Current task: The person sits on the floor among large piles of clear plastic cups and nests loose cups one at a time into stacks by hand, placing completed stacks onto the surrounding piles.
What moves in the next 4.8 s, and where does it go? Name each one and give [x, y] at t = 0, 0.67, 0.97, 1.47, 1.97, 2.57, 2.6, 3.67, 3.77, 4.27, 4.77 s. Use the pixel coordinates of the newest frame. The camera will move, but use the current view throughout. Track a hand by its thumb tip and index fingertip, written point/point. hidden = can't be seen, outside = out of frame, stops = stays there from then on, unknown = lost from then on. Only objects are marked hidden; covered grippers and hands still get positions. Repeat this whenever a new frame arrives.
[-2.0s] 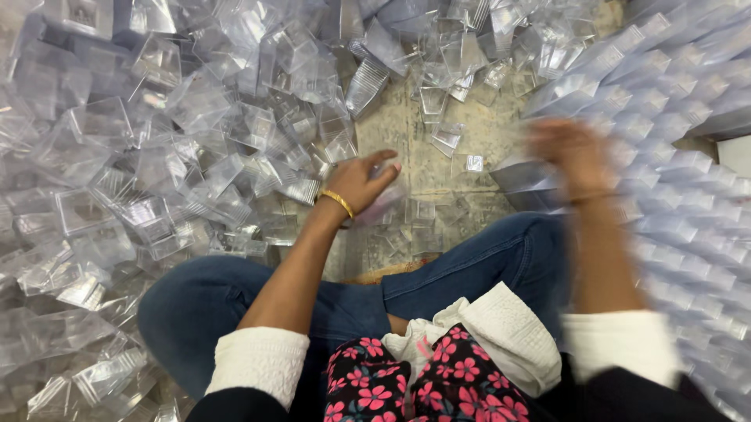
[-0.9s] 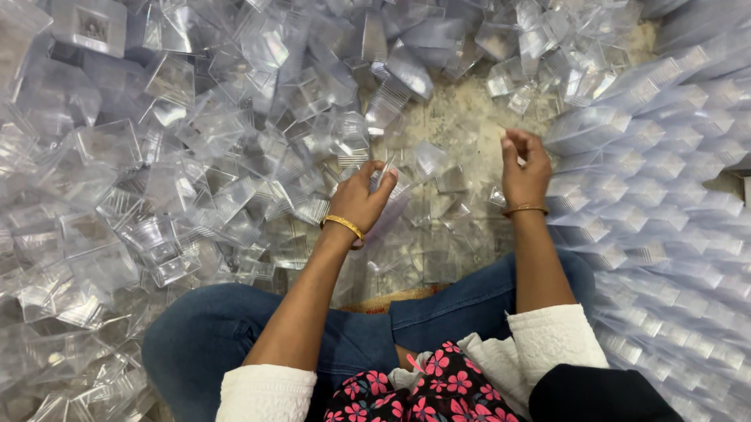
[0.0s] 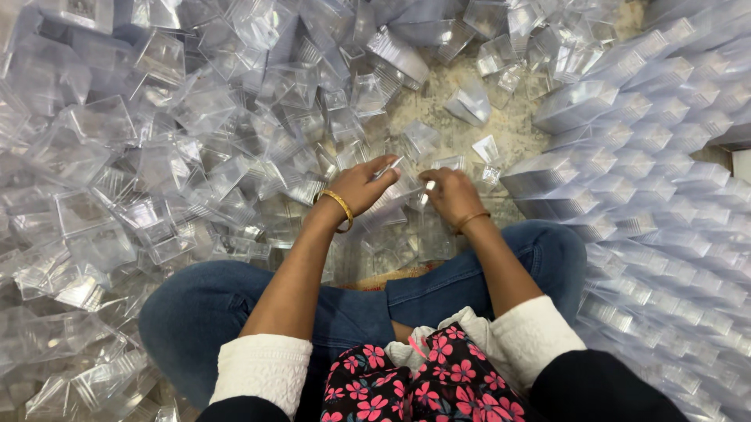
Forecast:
stack of clear plastic cups: [387, 197] [379, 181] [376, 177] [365, 171] [388, 185] [407, 182] [402, 178] [370, 142] [368, 139] [374, 143] [378, 141]
left hand: [395, 175]/[391, 158] [353, 128]/[385, 138] [346, 123]/[364, 110] [328, 125]/[366, 112] [350, 135]/[383, 127] [396, 174]/[380, 130] [394, 174]/[374, 129] [373, 142]/[328, 110] [368, 141]/[326, 112] [376, 147]/[335, 115] [381, 149]/[338, 113]
right hand: [426, 187]/[424, 176] [423, 189]/[418, 173] [377, 219]/[385, 180] [389, 207]/[416, 146] [404, 205]/[412, 134] [432, 188]/[435, 139] [426, 188]/[432, 140] [393, 203]/[402, 162] [393, 203]/[402, 162] [392, 199]/[399, 159] [394, 196]/[402, 152]

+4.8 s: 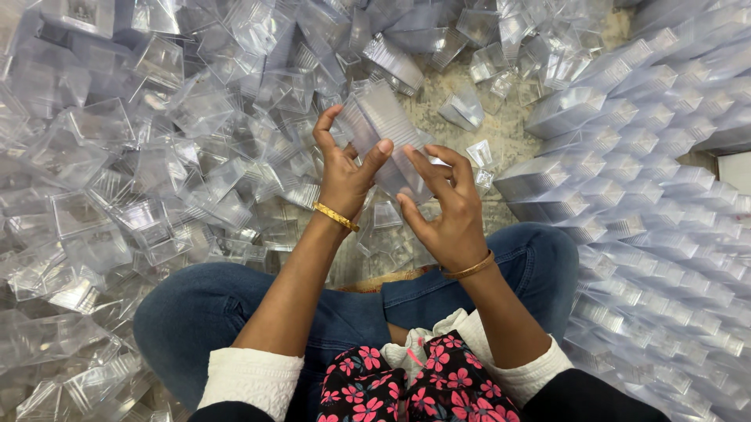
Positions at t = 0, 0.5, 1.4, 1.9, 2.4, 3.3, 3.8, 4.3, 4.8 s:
stack of clear plastic cups: [385, 138] [374, 130] [414, 154] [414, 145] [418, 153] [426, 161] [397, 163] [369, 185] [370, 185]
clear plastic cup: hidden hidden hidden [451, 131] [441, 137] [495, 126] [579, 154] hidden hidden
clear plastic cup: [479, 152] [479, 152] [479, 152] [479, 152] [479, 152] [479, 152] [479, 152] [479, 152] [457, 134]
left hand: [388, 147]/[340, 108] [385, 144]/[331, 100] [414, 203]/[414, 119] [407, 200]/[417, 113] [413, 207]/[426, 117] [421, 207]/[426, 124] [378, 152]/[358, 113] [337, 161]/[350, 131] [349, 143]/[367, 138]
right hand: [403, 199]/[413, 150] [454, 196]/[474, 148] [455, 146]/[438, 143] [468, 123]/[460, 128] [459, 137]/[447, 140] [514, 124]/[506, 96] [586, 146]/[595, 132] [619, 147]/[635, 127] [458, 136]/[464, 135]

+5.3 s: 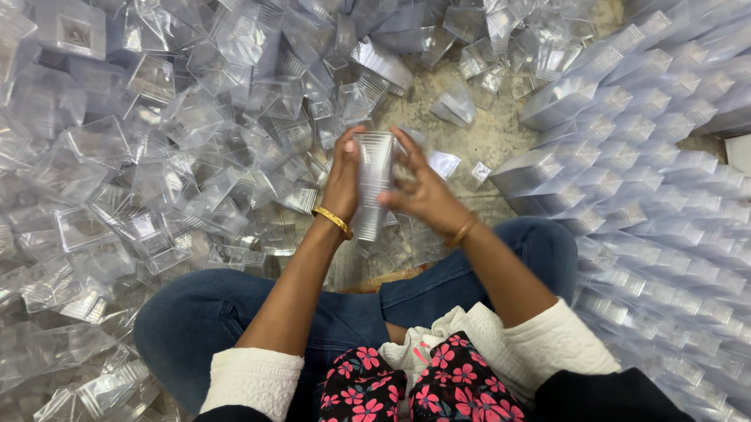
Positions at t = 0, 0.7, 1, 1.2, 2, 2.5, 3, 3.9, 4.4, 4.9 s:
stack of clear plastic cups: [373, 184] [526, 136] [536, 142] stops
stack of clear plastic cups: hidden hidden [365, 166] [358, 174] [373, 198] [368, 186] [372, 189] [392, 212] [368, 186] [374, 191]
short stack of clear cups: [453, 105] [453, 105] [453, 105] [453, 105] [453, 105] [453, 105] [453, 105] [453, 105] [447, 131] [454, 165]
clear plastic cup: [444, 164] [444, 164] [457, 177] [457, 184] hidden hidden hidden hidden hidden hidden
left hand: [350, 142]/[365, 128] [365, 225]/[366, 210] [370, 173]/[362, 165] [349, 203]/[349, 178] [389, 190]/[371, 165] [375, 166]/[362, 167] [379, 171]/[362, 176] [406, 187]/[396, 162] [362, 150]/[364, 154] [374, 157]/[368, 167]
right hand: [388, 192]/[399, 135] [485, 146]/[475, 140] [469, 179]/[454, 165] [471, 168]/[467, 161] [418, 200]/[413, 195] [436, 162]/[416, 133] [446, 198]/[438, 186] [404, 178]/[391, 169] [444, 145]/[448, 110] [459, 174]/[474, 148]

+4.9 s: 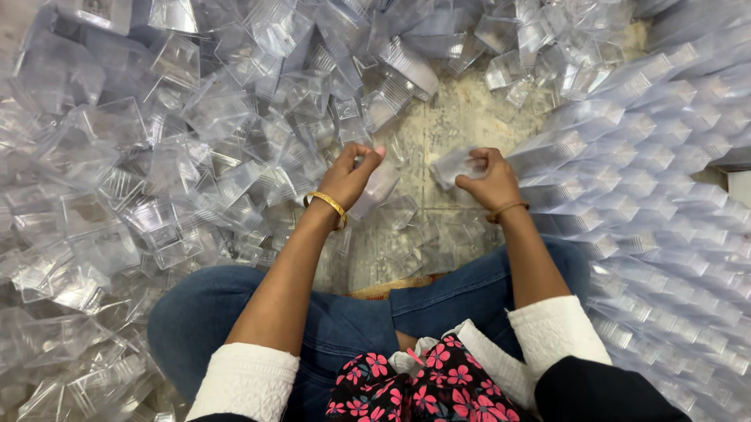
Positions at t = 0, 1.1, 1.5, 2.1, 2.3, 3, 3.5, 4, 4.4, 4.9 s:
stack of clear plastic cups: [375, 188] [383, 205] [377, 196] [353, 165] [361, 163] [386, 203] [383, 187] [385, 178] [390, 207] [524, 199]
clear plastic cup: hidden hidden hidden [386, 101] [396, 140] [412, 168] hidden hidden hidden hidden
left hand: [380, 153]/[371, 162] [398, 180]/[404, 156] [386, 174]/[383, 156] [341, 127]/[349, 123] [350, 131]/[357, 129] [401, 170]/[400, 146] [357, 138]/[375, 144] [338, 132]/[361, 116] [366, 144]/[409, 152] [295, 107]/[327, 102]
right hand: [459, 178]/[476, 153] [413, 176]/[406, 177] [437, 186]/[439, 181] [399, 102]/[389, 75] [405, 143]/[412, 121] [441, 164]/[434, 153] [409, 205]/[409, 189] [374, 221]/[425, 156] [390, 237]/[424, 136] [468, 200]/[468, 196]

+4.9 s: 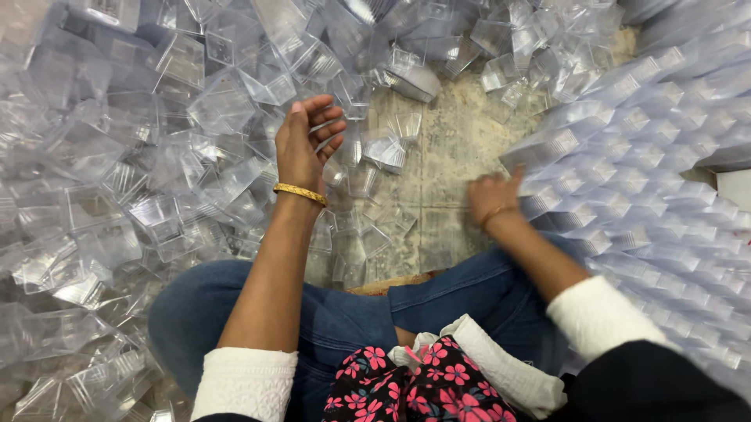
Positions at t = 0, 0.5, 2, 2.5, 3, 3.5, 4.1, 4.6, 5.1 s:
stack of clear plastic cups: hidden hidden [405, 210] [363, 167] [361, 170] [358, 174] [371, 174] [364, 182] [365, 182]
left hand: [296, 103]/[327, 100] [302, 104]/[334, 107] [419, 206]/[421, 191] [381, 158]/[366, 144] [373, 143]/[352, 144] [372, 147]/[347, 146] [378, 145]/[358, 149] [371, 156]/[353, 158] [372, 161]/[351, 161]
right hand: [465, 200]/[465, 196] [342, 241]/[313, 232] [415, 207]/[411, 207] [455, 160]/[477, 131] [408, 154]/[412, 146] [417, 161]/[421, 153] [454, 169]/[469, 148] [424, 136]/[423, 128] [389, 127]/[391, 119]

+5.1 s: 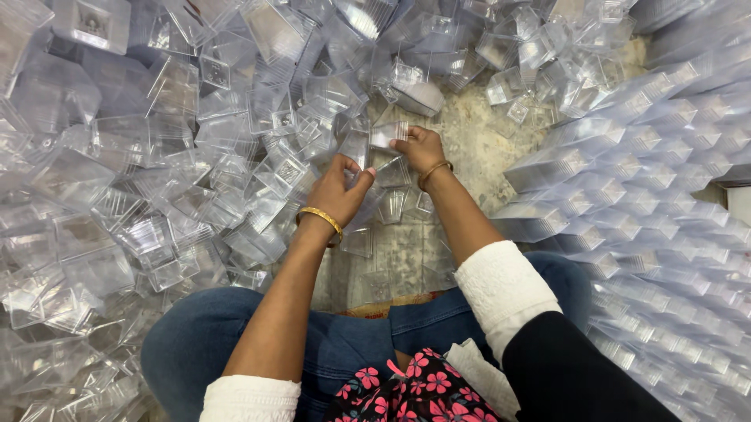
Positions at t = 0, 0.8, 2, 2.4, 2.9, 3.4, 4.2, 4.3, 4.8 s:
stack of clear plastic cups: [366, 195] [381, 213] [370, 217] [375, 222] [372, 227] [386, 190] [380, 175] stops
clear plastic cup: hidden [406, 199] [423, 198] [413, 205] [442, 219] hidden hidden hidden hidden
left hand: [373, 173]/[352, 172] [390, 167]/[400, 183] [385, 180]/[388, 200] [392, 186]/[390, 208] [394, 192]/[402, 212] [384, 173]/[384, 152] [360, 159]/[360, 140] [366, 164]/[363, 144] [361, 158]/[355, 140]
right hand: [391, 137]/[392, 128] [428, 199]/[418, 188] [443, 220]/[439, 208] [419, 238]/[417, 220] [478, 218]/[471, 207] [668, 195]/outside [389, 222]/[426, 165] [387, 220]/[418, 166] [385, 219]/[408, 171]

